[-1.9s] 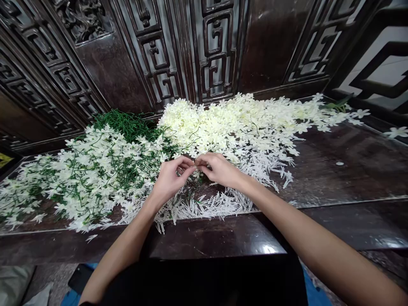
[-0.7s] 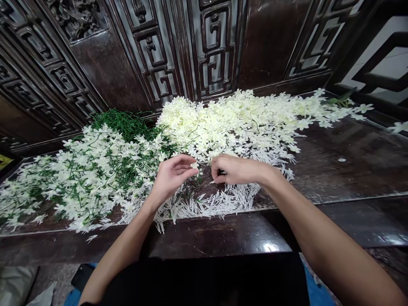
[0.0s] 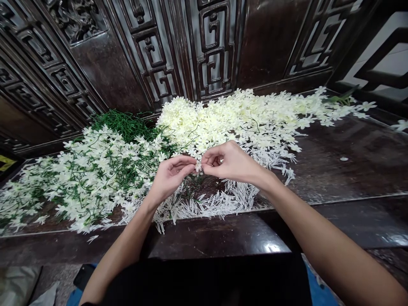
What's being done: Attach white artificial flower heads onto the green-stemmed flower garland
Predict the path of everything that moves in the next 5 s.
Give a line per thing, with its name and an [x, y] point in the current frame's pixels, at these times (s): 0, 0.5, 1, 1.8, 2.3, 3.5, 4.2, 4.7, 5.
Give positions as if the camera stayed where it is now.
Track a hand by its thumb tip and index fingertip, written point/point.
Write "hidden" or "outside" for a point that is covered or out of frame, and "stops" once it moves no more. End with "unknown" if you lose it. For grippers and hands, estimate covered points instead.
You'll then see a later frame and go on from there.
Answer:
white flower head: [198, 167] [196, 165] [194, 164] [191, 159] [191, 160] [190, 162] [207, 150] [217, 136] [207, 144]
thin green stem: hidden hidden hidden hidden hidden hidden [194, 177] [184, 158] [184, 160]
left hand: [197, 168]/[199, 162] [196, 166]/[198, 163] [195, 166]/[198, 161] [192, 163]/[190, 156] [193, 164]/[193, 156] [192, 162]/[191, 159] [204, 183]/[205, 175] [185, 157]/[179, 155] [190, 161]/[185, 153]
right hand: [203, 169]/[201, 171] [202, 170]/[199, 171] [199, 167]/[194, 170] [196, 162]/[189, 163] [197, 159]/[191, 161] [192, 161]/[192, 159] [202, 148]/[204, 151] [209, 136]/[214, 136] [203, 147]/[204, 145]

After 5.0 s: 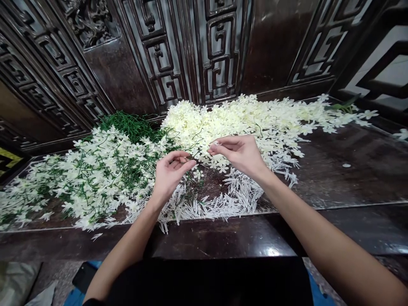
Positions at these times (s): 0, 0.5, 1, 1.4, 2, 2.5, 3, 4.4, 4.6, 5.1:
white flower head: [213, 147] [200, 153] [200, 158] [200, 160] [198, 160] [197, 163] [198, 166] [199, 164] [193, 159] [187, 158]
thin green stem: [190, 162] [187, 157] [195, 163] [196, 164] [194, 165] [195, 168] [195, 168] [196, 171] [190, 165] [180, 161]
left hand: [195, 163]/[190, 155] [189, 154]/[195, 157] [194, 161]/[198, 172] [197, 162]/[200, 178] [194, 160]/[192, 180] [193, 158]/[190, 180] [194, 163]/[192, 183] [195, 169]/[195, 183] [188, 159]/[191, 173] [180, 151]/[186, 153]
right hand: [209, 150]/[209, 147] [199, 155]/[197, 153] [202, 160]/[197, 160] [203, 162]/[198, 166] [199, 164]/[196, 168] [202, 165]/[194, 169] [202, 166]/[193, 171] [194, 172]/[198, 176] [197, 166]/[197, 166] [200, 176]/[195, 172]

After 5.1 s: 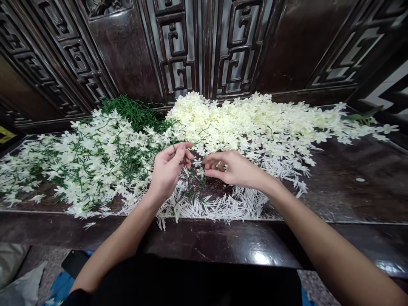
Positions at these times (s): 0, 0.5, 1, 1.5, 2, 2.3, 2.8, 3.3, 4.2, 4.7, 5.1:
white flower head: [194, 152] [188, 151] [182, 150] [182, 152] [180, 148] [180, 149] hidden hidden hidden hidden hidden
thin green stem: [186, 155] [191, 156] [185, 157] [183, 159] [181, 156] [181, 155] [182, 155] [184, 153] hidden hidden [195, 158]
white flower head: hidden hidden [197, 157] [194, 152] [192, 149] [193, 150] [203, 155] [203, 157] [203, 159] [203, 155] [205, 156]
left hand: [187, 145]/[194, 147] [193, 149]/[196, 147] [201, 159]/[197, 147] [198, 156]/[198, 150] [196, 155]/[193, 152] [197, 155]/[195, 150] [201, 154]/[203, 153] [203, 159]/[202, 153] [206, 162]/[204, 157] [200, 158]/[198, 151] [200, 160]/[202, 154]
right hand: [205, 173]/[200, 168] [204, 172]/[198, 175] [206, 157]/[208, 151] [208, 152]/[210, 150] [211, 200]/[206, 201] [207, 173]/[198, 170] [208, 155]/[206, 152] [209, 157]/[206, 155] [209, 161]/[202, 163] [204, 166]/[201, 149] [204, 162]/[199, 160]

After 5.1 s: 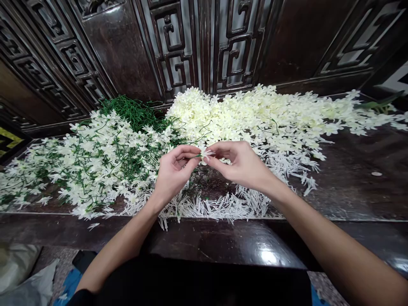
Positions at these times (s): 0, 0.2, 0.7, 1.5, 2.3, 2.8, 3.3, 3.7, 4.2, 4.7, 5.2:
white flower head: hidden hidden hidden [183, 156] [182, 162] [186, 169] [190, 170] [192, 170] [191, 172] [192, 177] [195, 181]
thin green stem: [194, 156] [190, 148] [193, 155] [197, 157] [201, 160] [202, 161] [202, 160] [202, 160] [204, 161] [202, 163] [204, 165]
white flower head: [205, 154] [211, 150] [210, 153] [208, 155] [208, 158] [207, 160] [208, 160] [208, 158] [209, 162] [208, 164] [209, 167]
left hand: [200, 159]/[202, 152] [190, 147]/[197, 147] [208, 162]/[200, 151] [199, 156]/[200, 156] [202, 159]/[207, 160] [203, 162]/[212, 164] [200, 164]/[212, 164] [198, 162]/[209, 161] [197, 162]/[208, 161] [192, 168]/[209, 163] [194, 167]/[209, 165]
right hand: [204, 161]/[199, 159] [210, 151]/[209, 154] [208, 154]/[207, 156] [209, 154]/[208, 157] [212, 160]/[206, 164] [211, 161]/[205, 166] [210, 161]/[201, 166] [211, 162]/[199, 161] [214, 162]/[202, 169] [213, 165]/[203, 174] [209, 170]/[209, 173]

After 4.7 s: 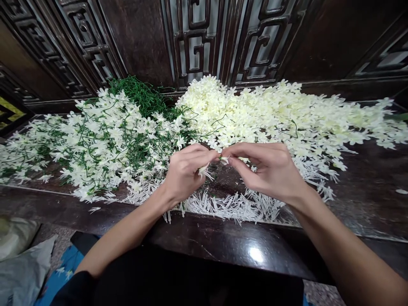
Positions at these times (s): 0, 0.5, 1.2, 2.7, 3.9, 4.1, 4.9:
left hand: [204, 162]/[225, 158] [207, 161]/[225, 161] [172, 123]/[147, 115] [202, 139]/[202, 123] [210, 149]/[210, 145] [214, 161]/[220, 149] [209, 155]/[213, 149]
right hand: [230, 161]/[218, 169] [224, 166]/[225, 169] [254, 124]/[251, 124] [244, 138]/[240, 138] [232, 144]/[225, 136] [229, 154]/[225, 143] [230, 156]/[221, 153]

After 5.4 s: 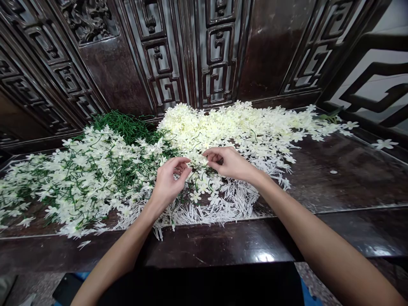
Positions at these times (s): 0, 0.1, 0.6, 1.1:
white flower head: [201, 159] [202, 158] [198, 163] [195, 166]
right hand: [209, 165]/[200, 160] [209, 164]/[200, 158] [203, 165]/[198, 162] [199, 172]/[196, 165]

